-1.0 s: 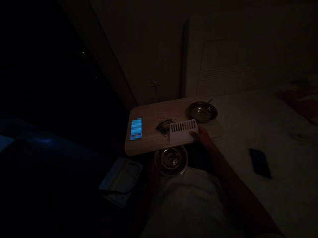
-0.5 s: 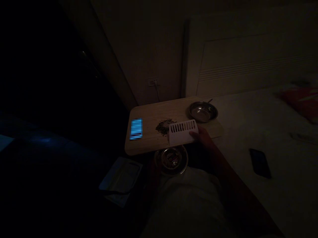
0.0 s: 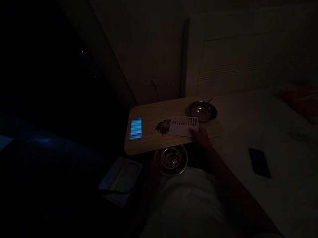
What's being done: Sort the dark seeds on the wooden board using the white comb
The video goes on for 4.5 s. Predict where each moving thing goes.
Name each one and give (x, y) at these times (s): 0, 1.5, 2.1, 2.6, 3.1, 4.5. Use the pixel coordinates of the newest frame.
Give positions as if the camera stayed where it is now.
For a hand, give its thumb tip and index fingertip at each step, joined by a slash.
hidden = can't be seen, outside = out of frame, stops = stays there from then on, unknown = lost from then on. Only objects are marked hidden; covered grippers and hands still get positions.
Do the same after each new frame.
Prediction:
white plastic comb: (183, 126) (177, 128) (170, 130) (172, 138) (199, 125) (190, 122)
right hand: (189, 128)/(190, 126) (183, 132)/(184, 129) (176, 134)/(176, 130) (180, 140)/(180, 136) (202, 133)/(205, 128) (192, 131)/(193, 123)

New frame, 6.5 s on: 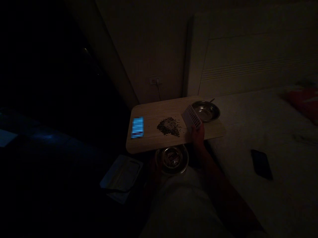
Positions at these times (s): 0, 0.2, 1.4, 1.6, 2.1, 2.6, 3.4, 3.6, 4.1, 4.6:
white plastic comb: (191, 119) (190, 118) (186, 119) (193, 122) (191, 128) (189, 127) (190, 130) (190, 130) (191, 132) (192, 134)
right hand: (192, 126)/(195, 118) (191, 126)/(193, 117) (188, 127)/(189, 117) (196, 128)/(197, 122) (194, 128)/(196, 128) (192, 128)/(194, 128) (193, 128)/(194, 128) (194, 129)/(196, 129) (194, 131)/(198, 131) (195, 132)/(198, 131)

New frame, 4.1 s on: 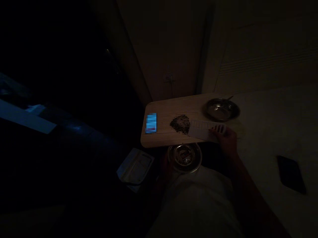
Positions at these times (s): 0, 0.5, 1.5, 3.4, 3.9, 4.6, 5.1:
white plastic comb: (206, 130) (207, 132) (207, 132) (207, 130) (209, 133) (201, 134) (210, 130)
round steel bowl: (184, 157) (185, 157) (185, 157) (192, 156) stops
left hand: (172, 158)/(168, 150) (173, 158)/(169, 151) (172, 154)/(172, 152) (187, 164)/(187, 157) (181, 162)/(182, 155) (180, 158)/(179, 155) (178, 156)/(179, 152)

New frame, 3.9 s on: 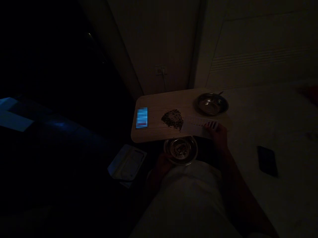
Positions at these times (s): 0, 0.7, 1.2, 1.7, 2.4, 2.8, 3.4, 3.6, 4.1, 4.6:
white plastic comb: (199, 127) (191, 129) (200, 124) (198, 126) (198, 127) (198, 129) (197, 128) (196, 129) (203, 123) (202, 124)
right hand: (205, 126)/(206, 126) (197, 127)/(199, 127) (206, 124)/(207, 124) (204, 125)/(206, 125) (204, 126)/(206, 126) (204, 127)/(206, 127) (203, 126)/(205, 126) (202, 127)/(204, 127) (209, 124)/(210, 123) (208, 124)/(210, 124)

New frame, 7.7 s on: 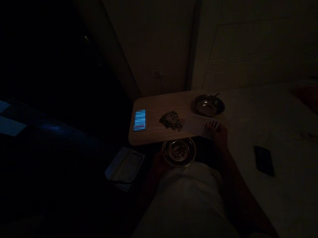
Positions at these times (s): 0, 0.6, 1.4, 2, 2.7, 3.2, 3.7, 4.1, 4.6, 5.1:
right hand: (207, 125)/(208, 125) (204, 126)/(206, 126) (204, 126)/(206, 125) (204, 126)/(205, 126) (203, 126)/(205, 126) (200, 128)/(202, 127) (203, 126)/(205, 125) (204, 126)/(205, 126) stops

